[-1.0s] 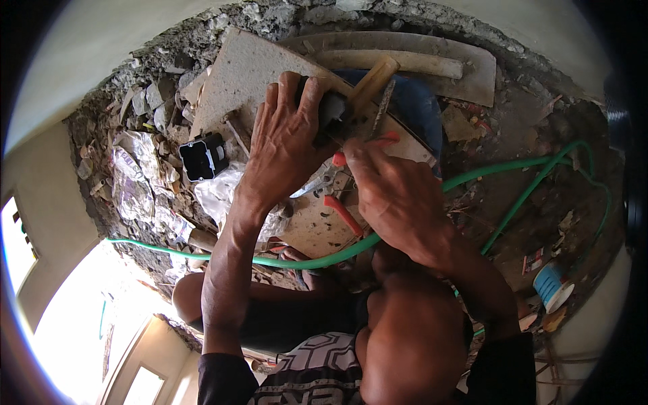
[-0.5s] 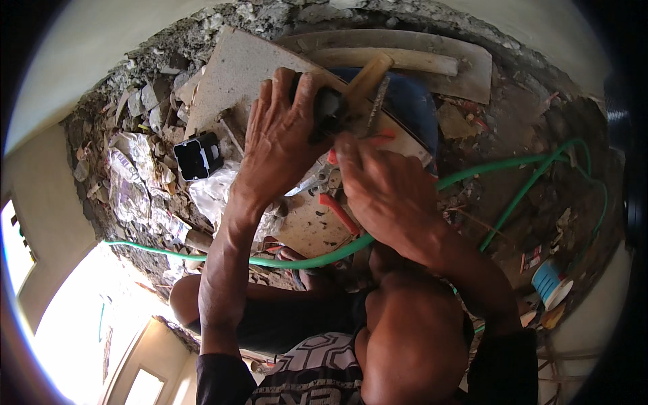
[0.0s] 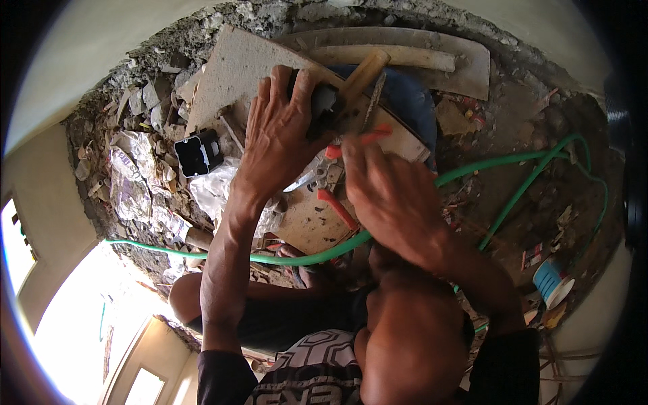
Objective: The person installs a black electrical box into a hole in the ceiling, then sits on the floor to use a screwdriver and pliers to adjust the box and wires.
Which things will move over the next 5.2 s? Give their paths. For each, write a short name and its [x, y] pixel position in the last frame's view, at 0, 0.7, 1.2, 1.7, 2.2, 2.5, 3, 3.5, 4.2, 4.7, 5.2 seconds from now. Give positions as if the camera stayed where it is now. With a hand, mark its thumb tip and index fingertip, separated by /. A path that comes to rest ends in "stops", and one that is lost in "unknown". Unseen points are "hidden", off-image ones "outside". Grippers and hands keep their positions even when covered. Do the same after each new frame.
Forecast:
black plastic electrical box: [317, 104] [314, 104] [314, 104] [313, 102] [313, 102] [318, 106] [319, 105] [322, 103] [291, 135] [307, 166] [313, 156]
orange hacksaw blade: [407, 182] [399, 173] [391, 170] [399, 175] [390, 175] [395, 183] [396, 181] [399, 181] [414, 167] [374, 170] [382, 162]
left hand: [325, 130]/[316, 79] [322, 128]/[315, 78] [324, 129]/[313, 76] [326, 132]/[308, 72] [324, 129]/[311, 76] [327, 130]/[316, 81] [324, 131]/[317, 80] [328, 132]/[319, 76] [260, 137]/[295, 93] [276, 130]/[312, 123] [267, 118]/[317, 116]
right hand: [354, 178]/[362, 152] [338, 157]/[346, 144] [343, 158]/[343, 131] [367, 155]/[369, 152] [344, 147]/[340, 139] [350, 153]/[350, 151] [352, 149]/[350, 153] [351, 145]/[342, 146] [386, 161]/[386, 134] [335, 178]/[338, 150] [346, 168]/[344, 135]

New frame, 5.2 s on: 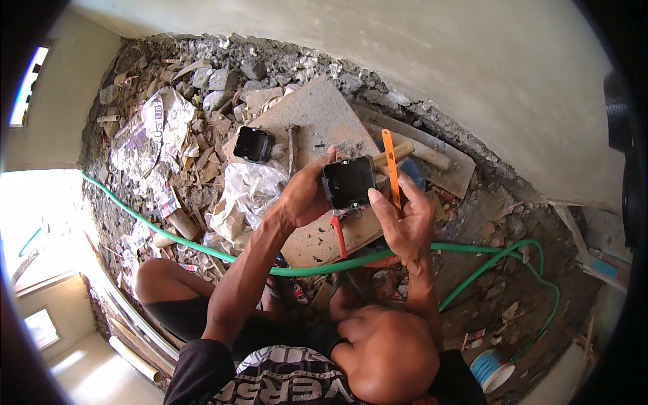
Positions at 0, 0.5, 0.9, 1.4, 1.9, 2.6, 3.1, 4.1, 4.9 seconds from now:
black plastic electrical box: [350, 183] [358, 179] [368, 184] [352, 151] [352, 156] stops
orange hacksaw blade: [396, 198] [400, 206] [401, 197] [419, 229] [407, 226] [406, 218] [400, 215] [398, 215] [394, 216]
left hand: [330, 147]/[359, 162] [336, 165]/[361, 159] [372, 216]/[372, 153] [354, 179]/[363, 135] [350, 180]/[361, 139] [353, 182]/[360, 138] [351, 184]/[363, 137] [351, 183]/[357, 143] [348, 179]/[357, 141]
right hand: [374, 194]/[378, 176] [383, 195]/[383, 180] [391, 187]/[389, 171] [402, 222]/[404, 189] [383, 204]/[385, 187] [379, 188]/[377, 192] [374, 183]/[376, 188] [381, 193]/[377, 187] [379, 195]/[374, 186]

